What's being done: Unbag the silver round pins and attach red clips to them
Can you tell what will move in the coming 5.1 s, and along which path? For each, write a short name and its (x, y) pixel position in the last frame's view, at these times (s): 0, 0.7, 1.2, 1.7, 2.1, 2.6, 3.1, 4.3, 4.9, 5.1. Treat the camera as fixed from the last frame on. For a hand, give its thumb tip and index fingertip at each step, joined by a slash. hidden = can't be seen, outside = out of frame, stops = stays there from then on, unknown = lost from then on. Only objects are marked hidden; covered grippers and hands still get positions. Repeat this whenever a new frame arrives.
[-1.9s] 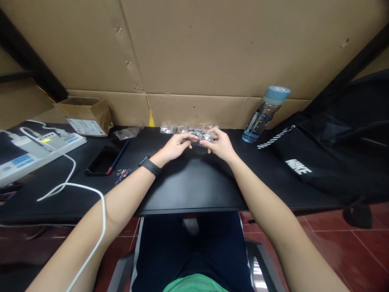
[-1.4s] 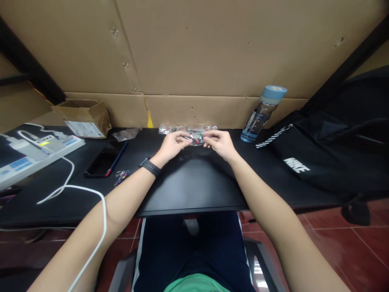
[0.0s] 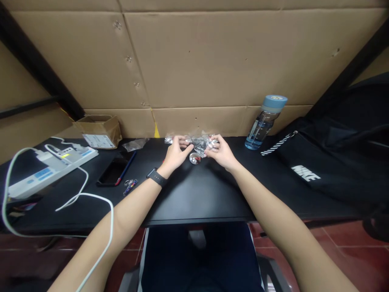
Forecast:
small clear plastic bag: (199, 144) (199, 151) (199, 153) (160, 146) (140, 142) (138, 143) (135, 144) stops
left hand: (194, 146)/(187, 140) (197, 151)/(194, 141) (199, 154)/(202, 156) (137, 130)/(141, 128) (140, 148)/(141, 146) (145, 138)/(150, 136) (178, 148)/(182, 149) (195, 153)/(196, 154) (195, 153)/(194, 155) (194, 149)/(193, 151)
right hand: (204, 153)/(211, 142) (205, 149)/(208, 150) (201, 151)/(208, 154) (205, 148)/(209, 152) (202, 153)/(206, 156) (200, 161)/(198, 154) (198, 161)/(197, 157) (196, 157)/(197, 149) (195, 163)/(194, 149) (195, 160)/(194, 148)

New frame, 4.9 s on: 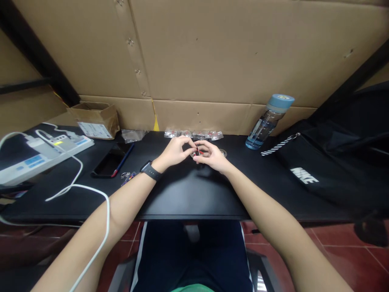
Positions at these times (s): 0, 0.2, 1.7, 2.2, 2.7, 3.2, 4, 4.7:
silver round pin: (196, 156) (196, 156) (196, 156) (194, 153) (190, 151) (191, 144) (205, 150) (220, 148)
silver round pin: (199, 151) (199, 148) (221, 151) (220, 151) hidden hidden hidden hidden
small red clip: hidden hidden (195, 153) (195, 152) (195, 150) (195, 149) (195, 149) (167, 154)
left hand: (195, 149)/(194, 150) (195, 145)/(194, 147) (179, 150)/(181, 147) (192, 153)/(192, 158) (189, 151)/(189, 156) (192, 147)/(191, 144) (194, 146)/(191, 143) (168, 153)/(168, 149)
right hand: (195, 159)/(194, 145) (195, 156)/(195, 144) (217, 158)/(219, 147) (216, 157)/(217, 147) (202, 158)/(201, 146) (199, 161)/(200, 141) (198, 158)/(201, 146) (215, 155)/(217, 147)

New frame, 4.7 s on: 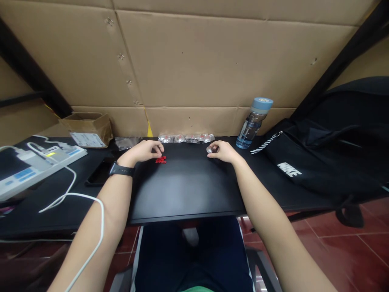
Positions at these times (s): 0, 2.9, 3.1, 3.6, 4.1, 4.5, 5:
clear bag with silver pins: (165, 139) (165, 139) (165, 139) (165, 140) (165, 140) (182, 142) (190, 154)
left hand: (162, 157)/(163, 153) (157, 147)/(161, 139) (157, 146)/(160, 137) (160, 143)/(164, 139) (161, 139)/(161, 140) (177, 141)/(176, 144) (190, 149)/(189, 152)
right hand: (208, 157)/(210, 149) (211, 158)/(209, 153) (211, 158)/(209, 152) (211, 158)/(209, 152) (210, 158)/(209, 151) (196, 155)/(193, 149) (193, 157)/(190, 156)

